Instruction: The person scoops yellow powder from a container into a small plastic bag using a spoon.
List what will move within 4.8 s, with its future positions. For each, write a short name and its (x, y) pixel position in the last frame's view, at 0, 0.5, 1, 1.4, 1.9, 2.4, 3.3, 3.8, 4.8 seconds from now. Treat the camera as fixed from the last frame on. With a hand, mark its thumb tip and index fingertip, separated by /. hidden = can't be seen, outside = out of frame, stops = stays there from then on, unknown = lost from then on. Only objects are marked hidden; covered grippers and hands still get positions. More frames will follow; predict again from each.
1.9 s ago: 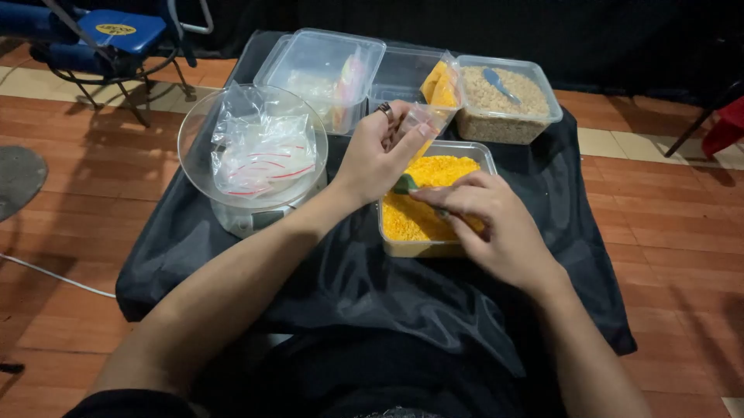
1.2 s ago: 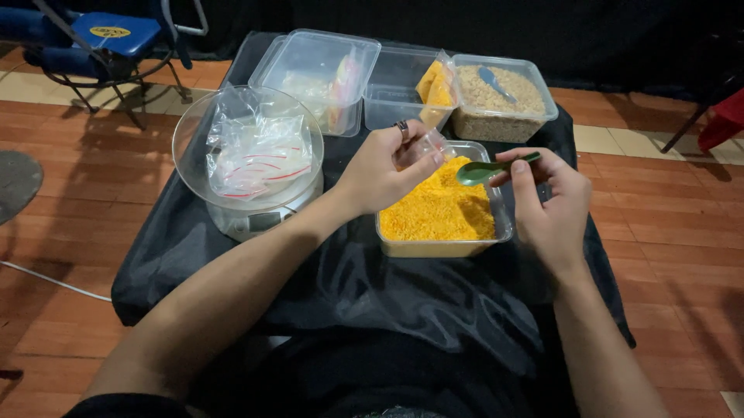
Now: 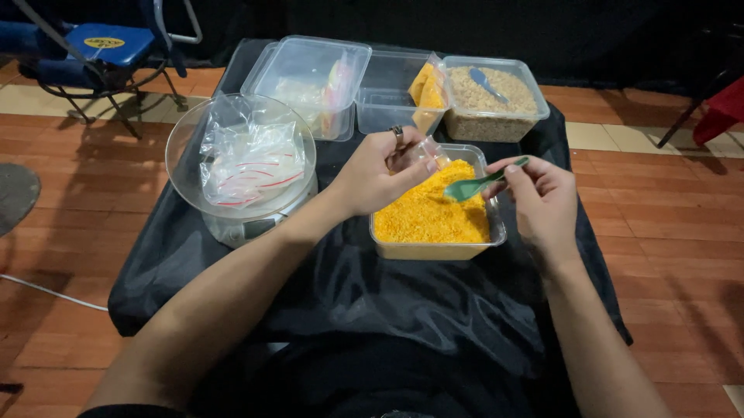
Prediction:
green plastic spoon: (479, 182) (479, 159) (478, 184) (500, 166) (493, 170) (479, 183) (474, 182) (488, 170) (489, 184)
left hand: (437, 167)/(435, 159) (440, 183)/(438, 167) (437, 181)/(437, 166) (439, 184)/(437, 168) stops
right hand: (507, 163)/(482, 163) (511, 160)/(487, 153) (507, 162)/(480, 169) (534, 152)/(506, 155) (530, 157)/(501, 159) (506, 166)/(482, 174) (505, 163)/(478, 171) (521, 159)/(495, 162) (518, 160)/(493, 173)

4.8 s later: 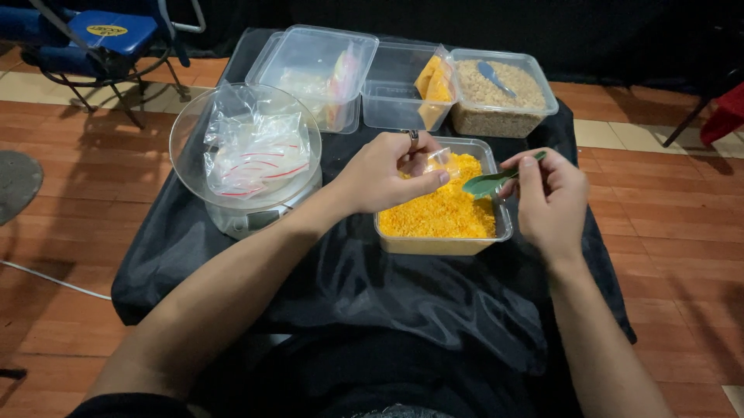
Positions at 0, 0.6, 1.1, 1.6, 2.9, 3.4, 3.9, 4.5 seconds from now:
green plastic spoon: (498, 179) (505, 164) (492, 184) (481, 165) hidden hidden (510, 161) (486, 161)
right hand: (528, 155)/(502, 168) (549, 156)/(517, 156) (521, 155)/(496, 173) (517, 163)/(492, 159) unknown

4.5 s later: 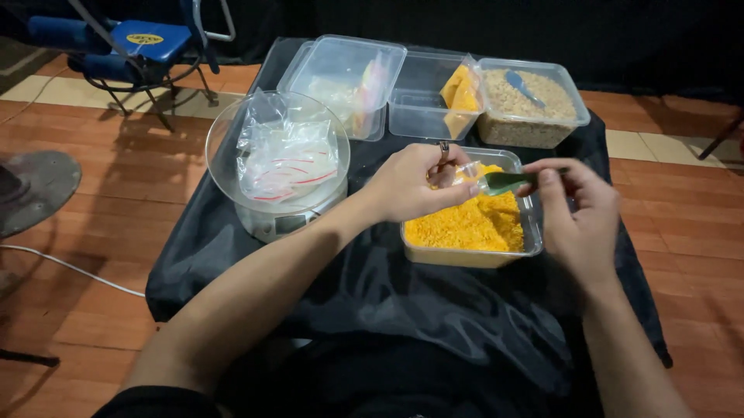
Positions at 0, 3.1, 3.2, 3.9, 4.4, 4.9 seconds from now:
left hand: (476, 188)/(469, 178) (467, 175)/(468, 171) stops

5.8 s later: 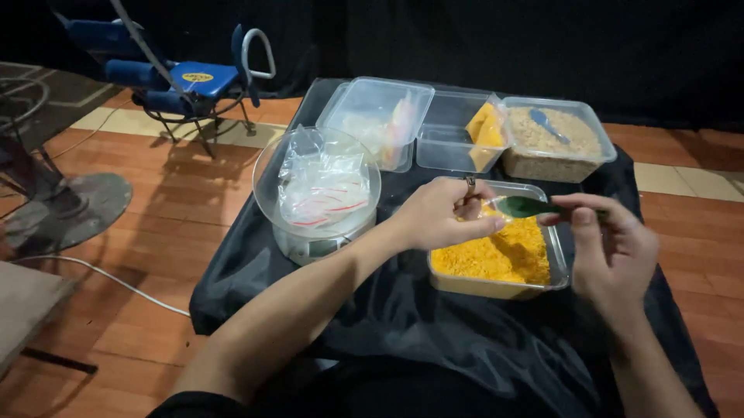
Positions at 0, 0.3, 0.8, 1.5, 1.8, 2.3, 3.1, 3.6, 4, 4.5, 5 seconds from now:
green plastic spoon: (541, 208) (526, 224) (561, 211) (531, 230) (551, 220) (560, 208) (556, 208) (514, 229) (549, 213) (531, 220) (534, 224)
right hand: (579, 205)/(562, 198) (553, 212)/(532, 212) (595, 195)/(568, 198) (552, 214)/(533, 220) (581, 202)/(559, 208) (606, 199)/(583, 198) (598, 198)/(564, 202) (536, 221)/(520, 220) (588, 205)/(556, 202) (566, 208)/(538, 209) (568, 211)/(539, 213)

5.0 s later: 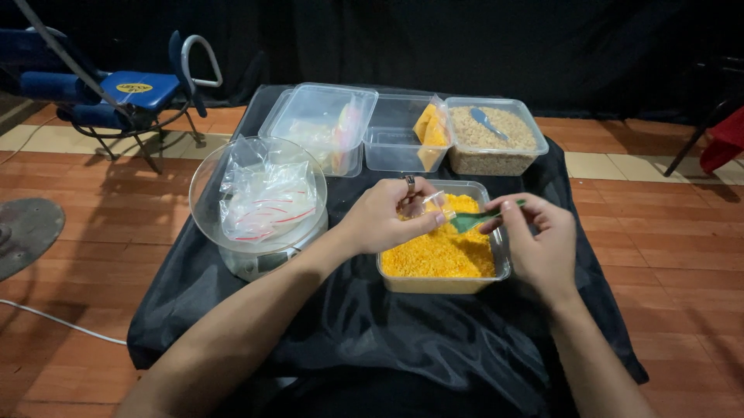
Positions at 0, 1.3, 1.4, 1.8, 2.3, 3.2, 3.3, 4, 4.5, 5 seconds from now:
green plastic spoon: (479, 217) (482, 212) (493, 202) (481, 194) (460, 222) (473, 210) (465, 217) (474, 194) (465, 213) (484, 208)
small clear plastic bag: (428, 206) (415, 193) (423, 192) (425, 199) (418, 188) (426, 198) stops
left hand: (442, 219)/(440, 206) (427, 180)/(430, 174) (432, 192)/(436, 182) (442, 212)/(443, 198) (432, 186)/(438, 181) (444, 207)/(443, 199) stops
right hand: (508, 202)/(483, 206) (513, 198)/(487, 201) (527, 192)/(497, 193) (519, 195)/(494, 189) (479, 214)/(462, 213) (501, 198)/(478, 201) (487, 208)/(467, 209) (511, 198)/(492, 184) (482, 212)/(466, 203) (512, 194)/(491, 199)

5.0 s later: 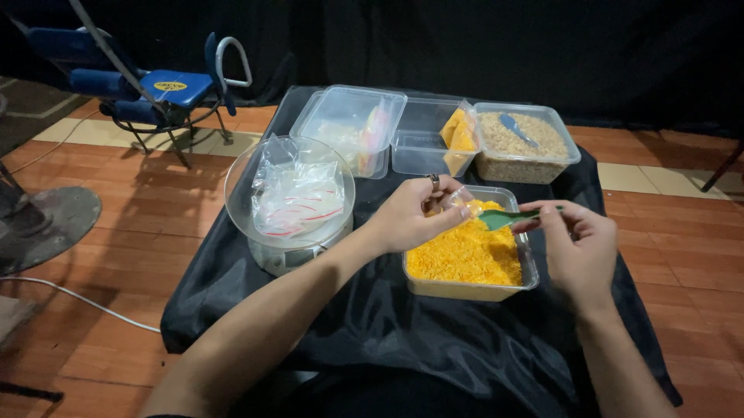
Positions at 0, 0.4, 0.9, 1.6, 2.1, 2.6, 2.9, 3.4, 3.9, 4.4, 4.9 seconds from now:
green plastic spoon: (513, 216) (514, 197) (496, 232) (515, 190) (493, 228) (468, 222) (507, 221) (503, 227) (482, 194) (491, 214) (478, 209)
small clear plastic bag: (453, 202) (452, 204) (443, 188) (450, 196) (442, 190) (440, 181) (442, 182) (446, 192) stops
left hand: (469, 212)/(470, 203) (471, 214)/(471, 203) (457, 188)/(463, 171) (463, 209)/(469, 193) (457, 191)/(463, 182) (438, 166)/(460, 167) (449, 173)/(462, 166) (465, 196)/(469, 182) (464, 190)/(469, 181) (463, 193)/(465, 181) (462, 196)/(463, 180)
right hand: (542, 203)/(520, 207) (555, 204)/(533, 191) (519, 219)/(498, 225) (558, 194)/(528, 185) (519, 213)/(496, 214) (493, 230)/(470, 216) (533, 206)/(507, 209) (532, 212)/(506, 217) (507, 205)/(489, 192) (516, 202)/(493, 201) (498, 208)/(481, 200)

